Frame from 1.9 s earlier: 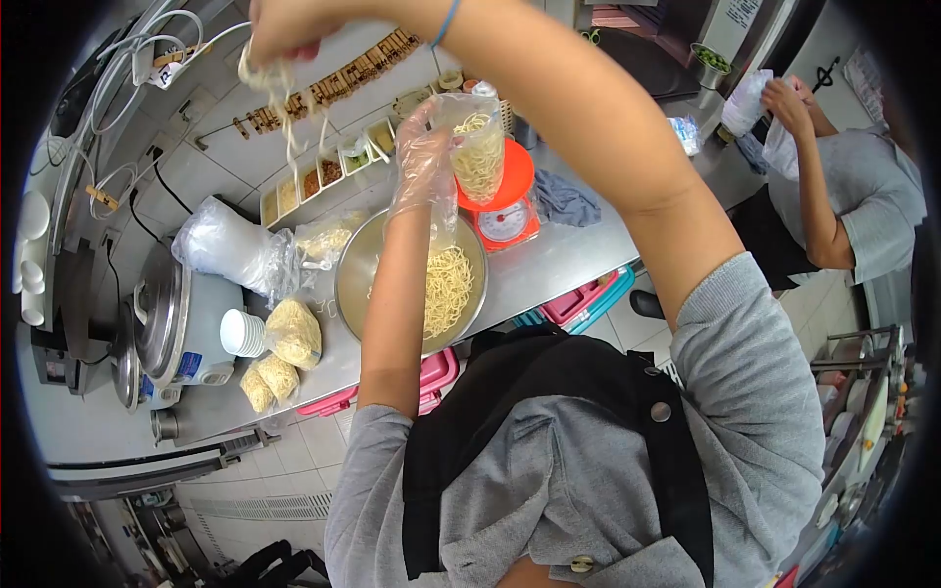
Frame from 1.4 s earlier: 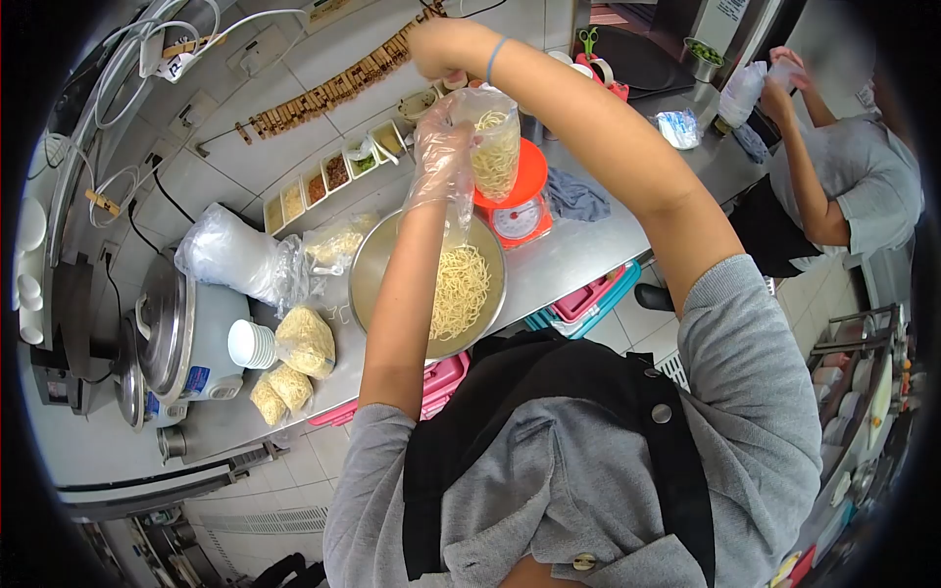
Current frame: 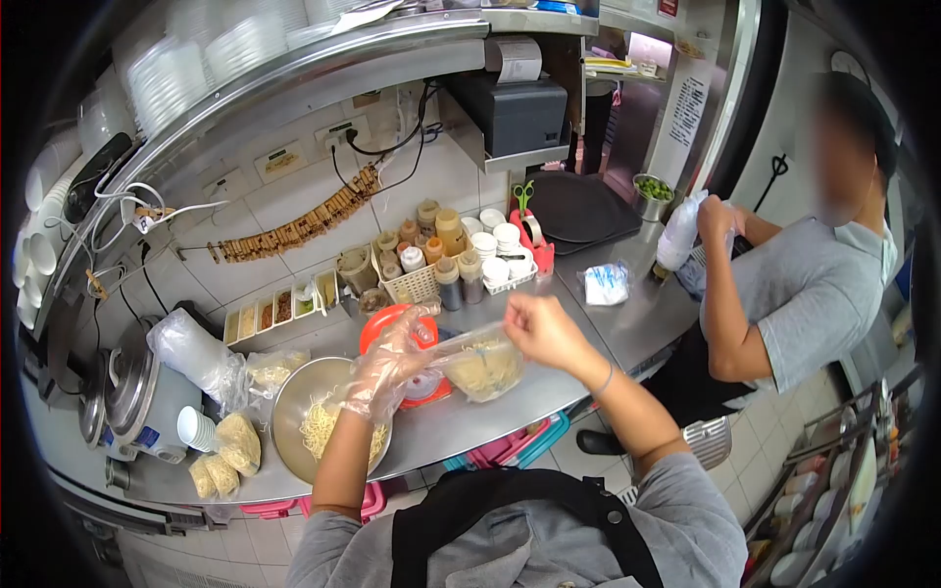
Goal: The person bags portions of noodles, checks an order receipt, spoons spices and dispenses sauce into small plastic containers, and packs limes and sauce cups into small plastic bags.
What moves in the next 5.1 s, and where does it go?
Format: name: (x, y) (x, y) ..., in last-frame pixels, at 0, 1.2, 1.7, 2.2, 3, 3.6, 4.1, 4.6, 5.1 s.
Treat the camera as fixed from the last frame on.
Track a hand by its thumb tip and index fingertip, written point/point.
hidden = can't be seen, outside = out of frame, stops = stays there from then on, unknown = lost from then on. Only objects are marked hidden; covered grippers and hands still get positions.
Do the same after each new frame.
clear bag of noodles: (482, 367) (484, 411) (487, 412) (411, 416) (284, 472) (272, 465) stops
long white order receipt: (518, 60) (518, 60) (518, 60) (518, 60) (523, 69) (528, 75) (471, 245) (502, 396) (552, 391)
small white order slip: hidden hidden hidden hidden hidden hidden (479, 165) (547, 284) (580, 350)
left hand: (441, 352)/(435, 307) (482, 379)/(487, 384) (469, 386)/(477, 396) (408, 407)/(395, 385) (288, 470)/(269, 478) (221, 420)/(199, 435) (383, 315)/(385, 287) (524, 378)/(531, 370) (573, 363)/(573, 358)
right hand: (507, 318)/(515, 321) (499, 425)/(489, 405) (493, 404)/(495, 393) (512, 127)/(538, 110) (537, 50)/(555, 37) (546, 87)/(557, 79) (493, 274)/(492, 263) (513, 420)/(521, 417) (543, 421)/(549, 419)

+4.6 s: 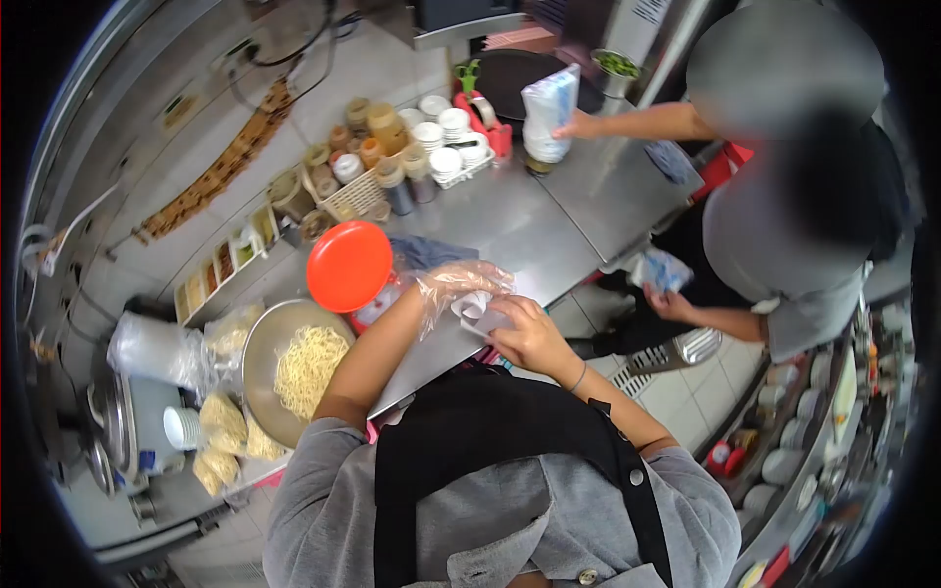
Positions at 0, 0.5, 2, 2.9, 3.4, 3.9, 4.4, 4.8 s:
long white order receipt: (476, 310) (530, 293) outside hidden hidden hidden hidden hidden
small white order slip: (511, 173) (554, 242) (260, 363) (253, 518) outside outside hidden hidden
left hand: (497, 284)/(503, 271) (548, 257)/(548, 251) (273, 376)/(244, 364) (282, 540)/(236, 534) outside outside outside outside
right hand: (494, 340)/(503, 336) (526, 330)/(532, 327) outside (250, 509)/(245, 504) outside outside unknown

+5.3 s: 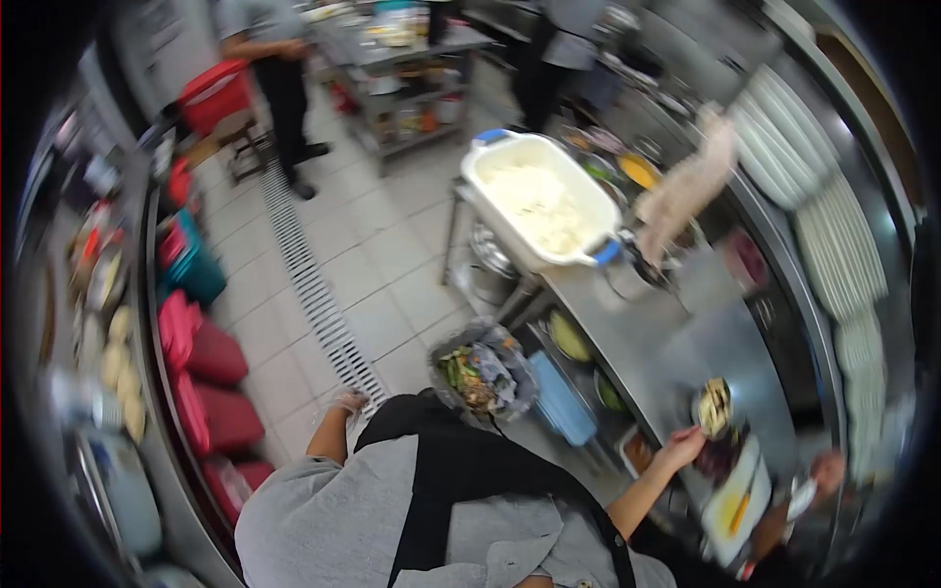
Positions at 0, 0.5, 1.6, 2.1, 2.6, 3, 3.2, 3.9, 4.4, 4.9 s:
left hand: (367, 390)/(363, 390) (328, 509)/(327, 509) (221, 376)/(226, 385) (197, 309)/(200, 314) (173, 280)/(176, 281) (180, 249)/(187, 251) (188, 251)/(197, 252) (120, 214)/(124, 223) (95, 204)/(97, 215) (92, 194)/(96, 202)
right hand: (708, 424)/(695, 429) (325, 360)/(327, 362) (177, 223)/(179, 225) (166, 194)/(168, 196) (143, 190)/(147, 189) (109, 195)/(115, 193) (74, 193)/(68, 193) unknown

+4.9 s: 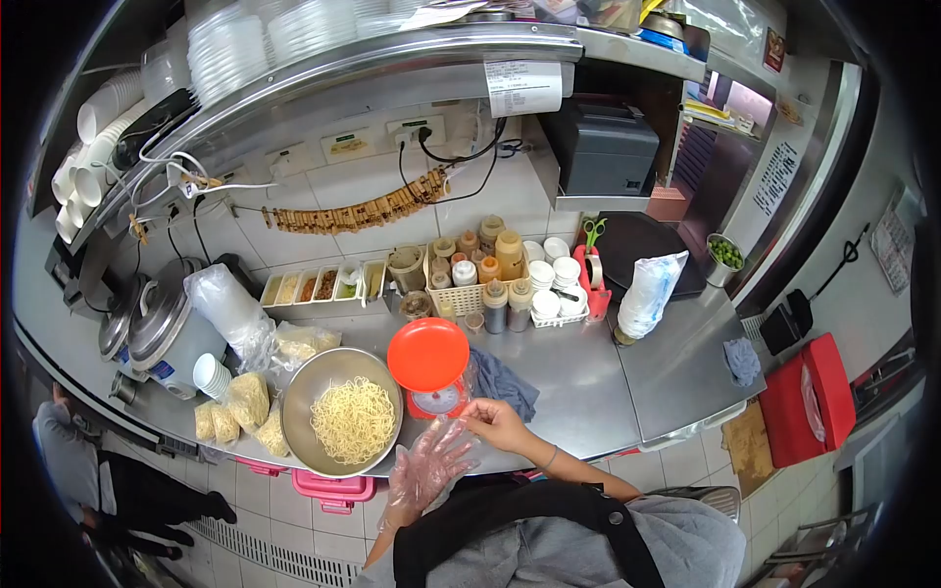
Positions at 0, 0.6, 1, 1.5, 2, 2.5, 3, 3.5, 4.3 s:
blue-gray cloth: (503, 384) (503, 384) (503, 384) (503, 384) (503, 384) (477, 365) (469, 383) stops
left hand: (396, 446)/(443, 417) (412, 461)/(440, 457) (455, 438)/(430, 415) (327, 390)/(317, 386) (440, 381)/(425, 366) (494, 388)/(492, 377) (545, 401)/(534, 380) (533, 421)/(518, 412) (520, 444)/(505, 435)
right hand: (462, 418)/(460, 418) (537, 360)/(537, 363) (472, 419)/(473, 416) (564, 415)/(568, 420) (654, 459)/(661, 448) (639, 434)/(644, 420) stops

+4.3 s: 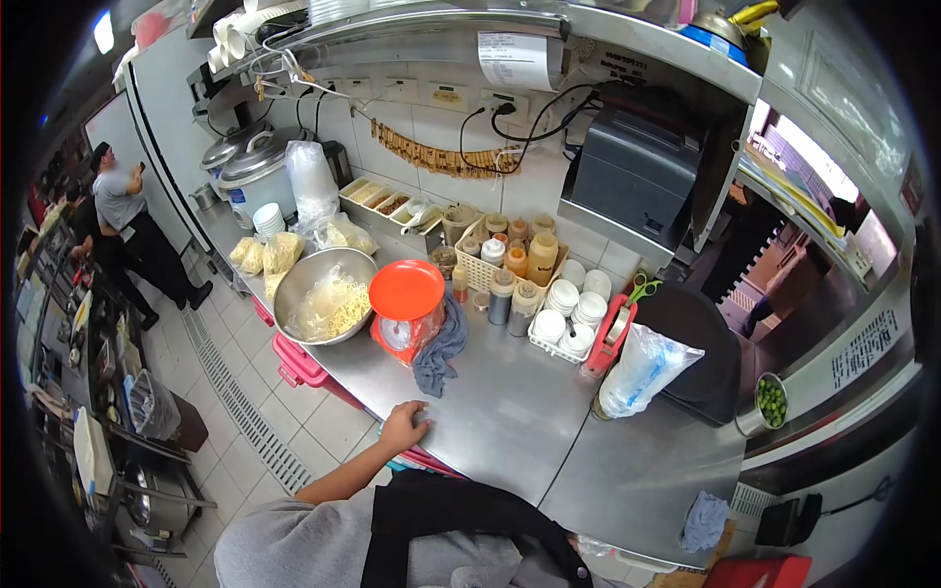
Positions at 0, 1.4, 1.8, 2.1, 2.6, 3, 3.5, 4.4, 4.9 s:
clear plastic cup lids: hidden hidden hidden hidden hidden hidden hidden (502, 448) (482, 453)
left hand: (428, 421)/(424, 403) (394, 411)/(397, 399) (404, 419)/(407, 406) (395, 426)/(400, 408) (390, 431)/(393, 413) (393, 434)/(393, 419) (423, 427)/(426, 413) (478, 434)/(489, 413) (468, 436)/(475, 415)
right hand: (562, 508)/(578, 502) (581, 494)/(582, 484) (575, 498)/(576, 489) (565, 481)/(567, 478) (557, 484)/(565, 483) (561, 495)/(570, 494) (563, 512)/(572, 511) (476, 441)/(496, 424) (462, 441)/(477, 427)

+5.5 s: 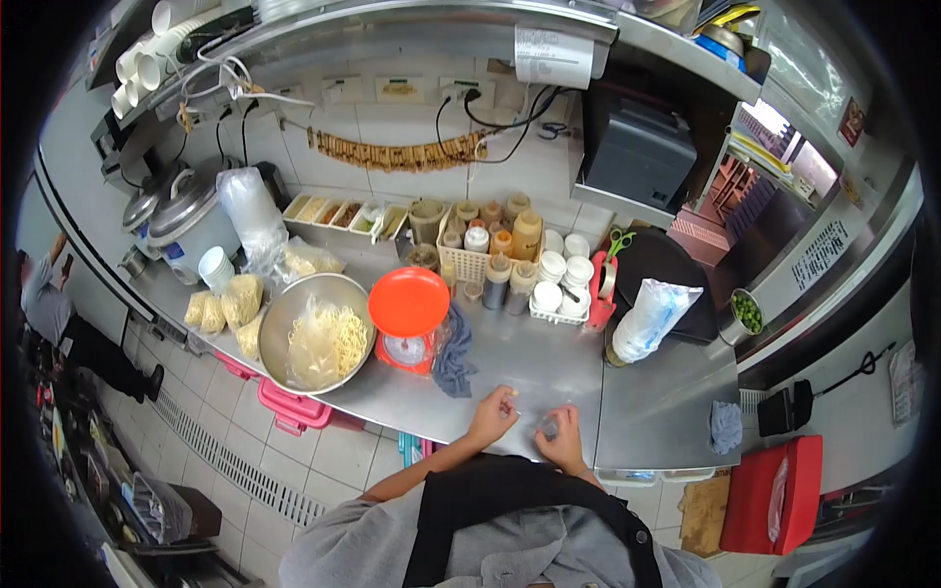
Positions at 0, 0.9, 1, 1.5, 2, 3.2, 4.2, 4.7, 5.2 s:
small clear sauce cup: (507, 398) (485, 370) stops
clear plastic cup lids: (550, 426) (561, 409) stops
left hand: (516, 408)/(513, 391) outside outside outside outside (754, 81)/(748, 56) (474, 419)/(468, 401) (498, 424)/(492, 407) (655, 568)/(674, 578)
right hand: (539, 429)/(548, 412) (583, 430)/(600, 416) stops

